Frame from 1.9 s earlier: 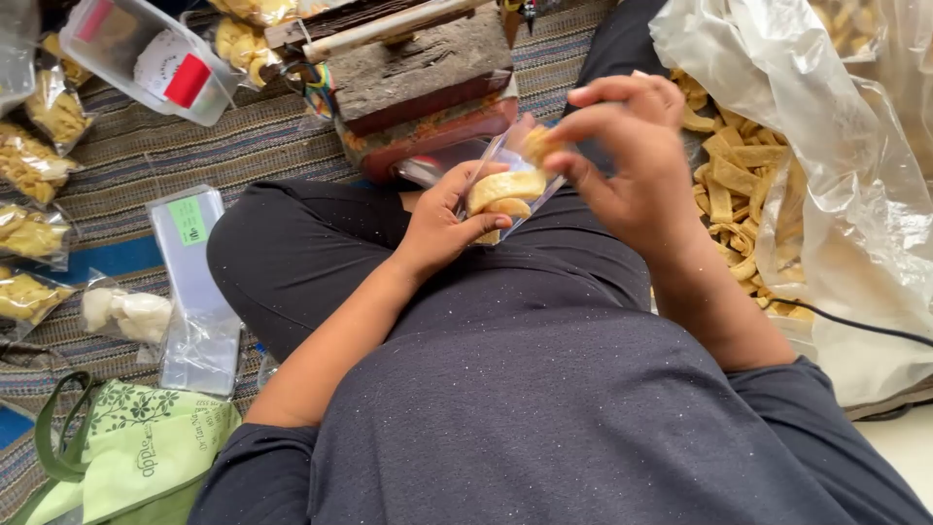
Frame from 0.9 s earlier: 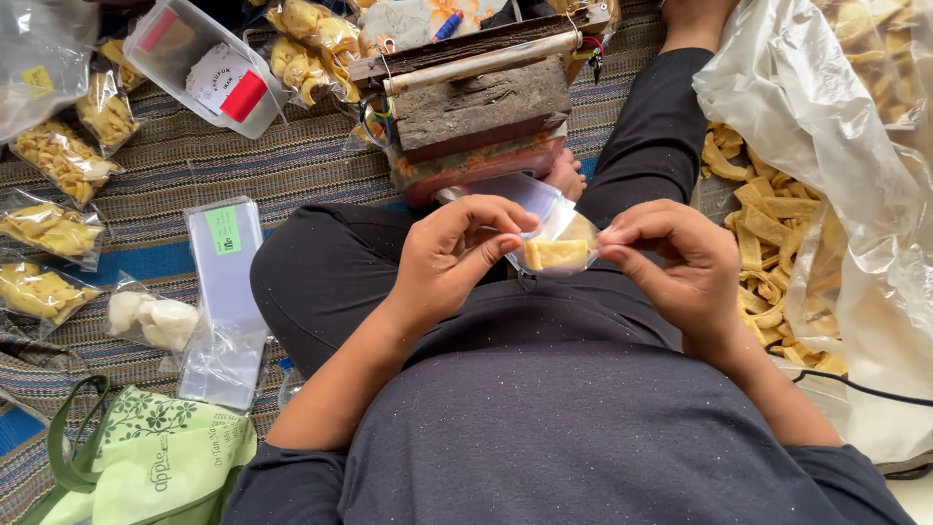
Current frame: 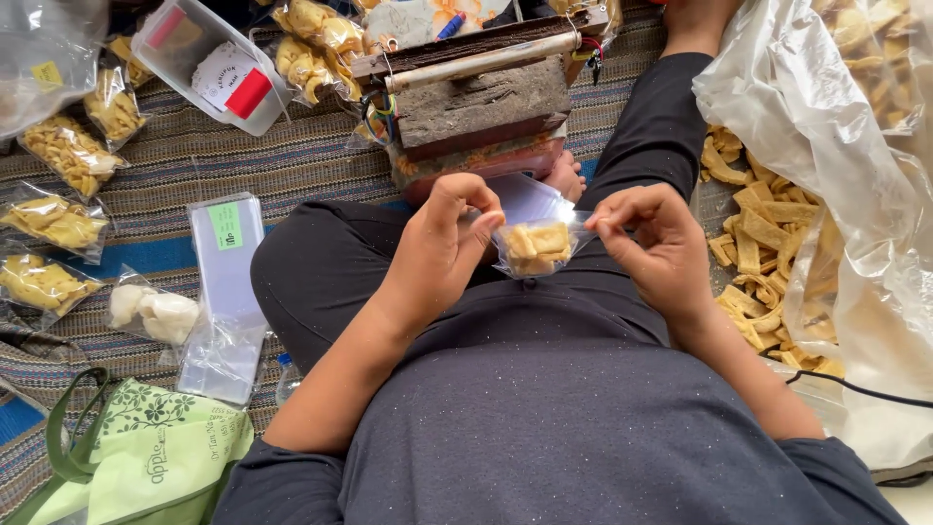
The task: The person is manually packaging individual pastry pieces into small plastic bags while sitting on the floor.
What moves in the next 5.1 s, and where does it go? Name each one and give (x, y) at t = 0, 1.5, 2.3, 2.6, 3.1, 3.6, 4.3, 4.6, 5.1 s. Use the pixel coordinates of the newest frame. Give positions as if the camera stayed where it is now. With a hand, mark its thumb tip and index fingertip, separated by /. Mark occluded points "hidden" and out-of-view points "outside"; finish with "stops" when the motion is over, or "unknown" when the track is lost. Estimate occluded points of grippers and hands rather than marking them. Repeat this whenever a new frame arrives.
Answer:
small clear bag filled with pastries: (536, 244) (493, 156) (493, 139) (491, 138) (494, 138) (504, 210) (507, 237) (512, 271) (555, 107)
left hand: (493, 212)/(484, 206) (444, 100)/(443, 109) (441, 88)/(436, 98) (442, 84)/(435, 96) (441, 85)/(437, 97) (486, 190)/(482, 190) (422, 190)/(432, 184) (529, 272)/(517, 204) (491, 262)/(466, 231)
right hand: (599, 223)/(614, 225) (530, 87)/(528, 91) (520, 71)/(522, 77) (520, 69)/(523, 77) (520, 67)/(522, 73) (564, 181)/(568, 162) (520, 292)/(520, 241) (513, 312)/(524, 303) (630, 137)/(602, 85)

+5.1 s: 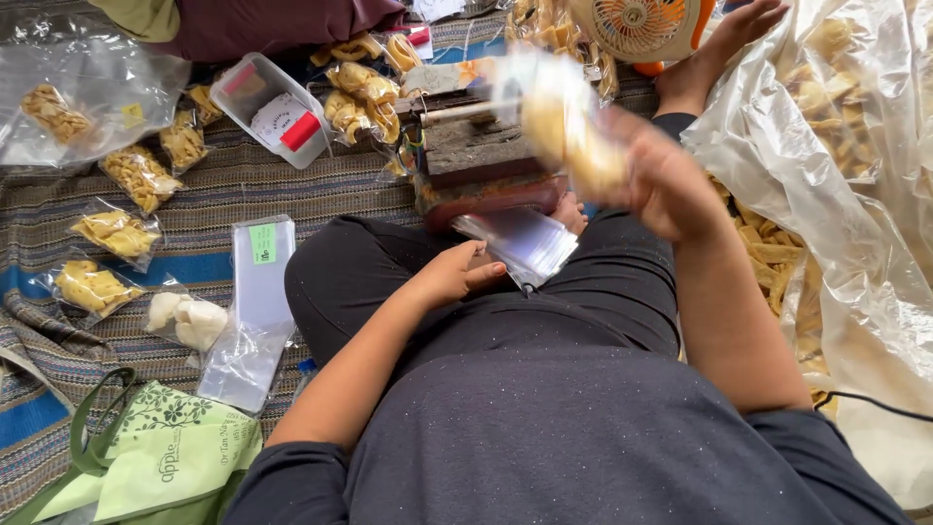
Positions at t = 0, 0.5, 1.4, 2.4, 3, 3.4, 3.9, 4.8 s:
small clear plastic bag: hidden hidden hidden hidden (529, 230) (522, 234) (476, 238) (535, 218)
left hand: (505, 265)/(483, 244) (501, 247)/(501, 249) (481, 251)/(481, 230) (508, 262)/(515, 228) (487, 226)/(477, 205) (483, 220)/(478, 216) (454, 240)/(458, 232) (529, 249)/(543, 199)
right hand: (620, 144)/(599, 110) (561, 239)/(569, 218) (549, 247)/(549, 248) (539, 252)/(538, 243) (594, 210)/(589, 213) (589, 211)/(584, 217) (656, 208)/(653, 198) (727, 222)/(721, 180)

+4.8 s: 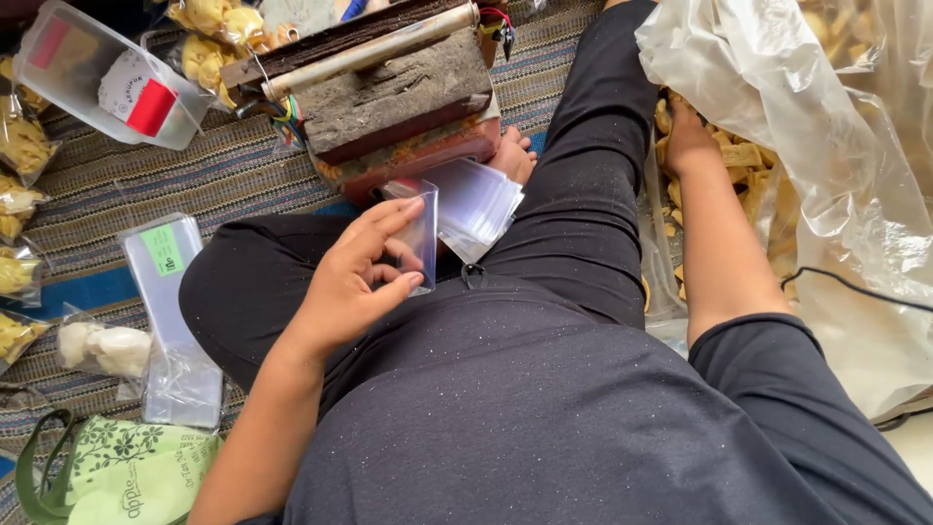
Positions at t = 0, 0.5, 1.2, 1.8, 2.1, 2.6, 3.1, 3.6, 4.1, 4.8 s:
small clear plastic bag: (415, 236) (425, 224) (444, 244) (448, 232) (436, 227) (426, 214) (465, 192) (418, 209) (410, 213) (488, 230)
short golden pastry piece: hidden (680, 179) (505, 237) (468, 230) (440, 218) (394, 217) (428, 204) (390, 222) (378, 220) (470, 238)
long curved pastry piece: hidden (724, 146) (584, 186) (508, 207) (523, 218) (437, 208) (480, 185) (444, 209) (434, 212) (496, 224)
left hand: (415, 277)/(421, 210) (425, 262)/(436, 240) (448, 271)/(470, 209) (456, 262)/(452, 208) (433, 257)/(440, 202) (459, 262)/(465, 211) (400, 240)/(405, 215) (425, 226)/(379, 179) (427, 230)/(406, 179) (430, 237)/(367, 207)
right hand: (686, 151)/(678, 95) (688, 162)/(750, 137) (523, 230)/(606, 168) (508, 229)/(516, 202) (548, 223)/(592, 174) (474, 241)/(488, 239) (564, 231)/(584, 192) (522, 244)/(535, 228) (507, 254)/(517, 228) (534, 243)/(540, 221)

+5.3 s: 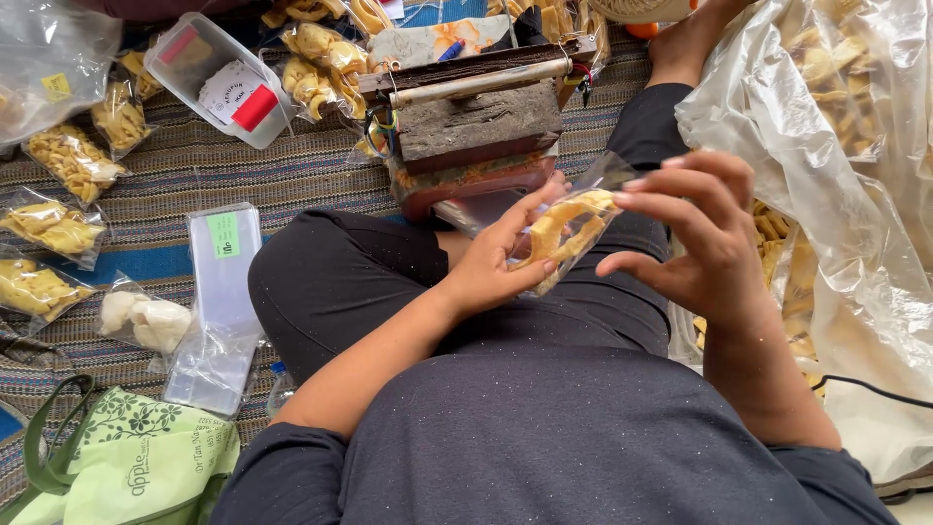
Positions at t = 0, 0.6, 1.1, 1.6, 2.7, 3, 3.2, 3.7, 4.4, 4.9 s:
small clear plastic bag: (569, 226) (561, 241) (554, 248) (555, 247) (542, 250) (522, 246) (519, 238) (517, 227) (502, 195) (518, 222)
short golden pastry piece: (547, 236) (539, 250) (539, 269) (535, 256) (519, 255) (504, 255) (505, 240) (500, 238) (488, 210) (504, 235)
long curved pastry piece: (580, 219) (571, 240) (554, 245) (563, 251) (550, 250) (531, 246) (526, 238) (524, 226) (511, 202) (523, 223)
left hand: (557, 261)/(561, 189) (562, 286)/(560, 217) (559, 258)/(561, 219) (527, 247)/(523, 203) (506, 223)/(504, 222) (505, 228)/(501, 214) (492, 230)/(491, 221) (486, 206)/(488, 202) (449, 180)/(432, 178) (491, 204)/(484, 197)
right hand: (595, 273)/(623, 199) (576, 263)/(599, 235) (620, 213)/(637, 177) (608, 248)/(621, 242) (600, 235)/(626, 229) (559, 233)/(565, 210) (549, 233)/(555, 212) (544, 207)/(556, 209) (528, 146)/(531, 147) (541, 179)/(547, 181)

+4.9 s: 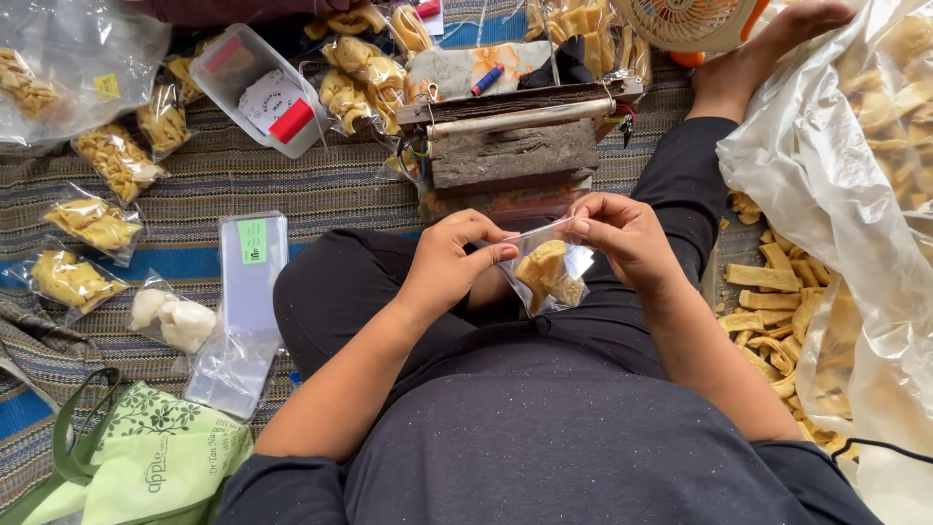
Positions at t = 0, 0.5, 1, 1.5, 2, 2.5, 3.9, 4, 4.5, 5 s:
small clear plastic bag: (545, 268) (541, 256) (524, 211) (517, 191) (516, 190) (517, 190) (517, 265) (497, 270) (497, 299) (533, 302)
short golden pastry piece: (531, 280) (529, 273) (509, 232) (501, 213) (502, 212) (502, 212) hidden hidden hidden hidden
long curved pastry piece: (551, 270) (552, 262) (532, 217) (527, 199) (528, 198) (528, 198) (519, 264) (501, 264) (502, 295) (542, 298)
left hand: (520, 250)/(513, 243) (509, 222)/(509, 217) (489, 162)/(486, 169) (481, 143)/(474, 152) (480, 138)/(468, 153) (480, 138)/(469, 153) (498, 247)/(498, 248) (473, 247)/(473, 249) (481, 262)/(481, 265) (556, 347)/(546, 251)
right hand: (572, 225)/(578, 226) (574, 203)/(576, 208) (560, 154)/(557, 155) (558, 133)/(558, 141) (556, 129)/(559, 139) (555, 127)/(558, 138) (537, 252)/(545, 244) (581, 246)/(591, 244) (565, 277)/(580, 266) (523, 344)/(527, 279)

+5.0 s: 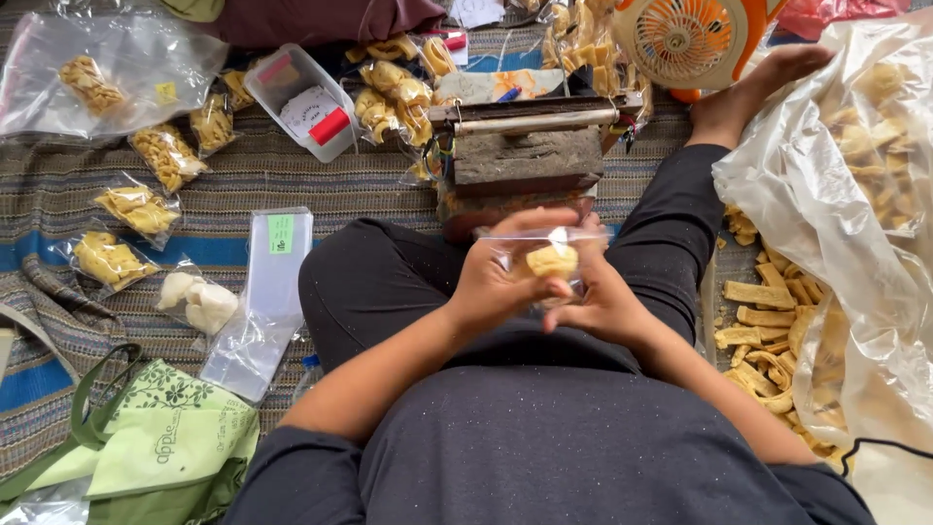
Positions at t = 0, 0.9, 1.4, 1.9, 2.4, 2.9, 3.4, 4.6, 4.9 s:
small clear plastic bag: (545, 260) outside hidden hidden hidden hidden hidden hidden hidden
empty clear plastic bag: hidden hidden hidden hidden (542, 291) (532, 293) (540, 297) (528, 251) (539, 241)
left hand: (564, 289)/(558, 210) (525, 280)/(536, 254) (519, 274)/(509, 274) (536, 287)/(533, 282) (550, 290)/(539, 290) (513, 282)/(496, 241) (541, 298)/(534, 294) (522, 221)/(525, 221) (538, 223)/(543, 217)
right hand: (533, 312)/(538, 254) (729, 144)/(694, 117) (563, 286)/(577, 259) (556, 293)/(555, 289) (544, 306)/(551, 291) (576, 271)/(565, 260) (546, 294)/(544, 290) (732, 309)/(732, 294) (756, 286)/(790, 280)

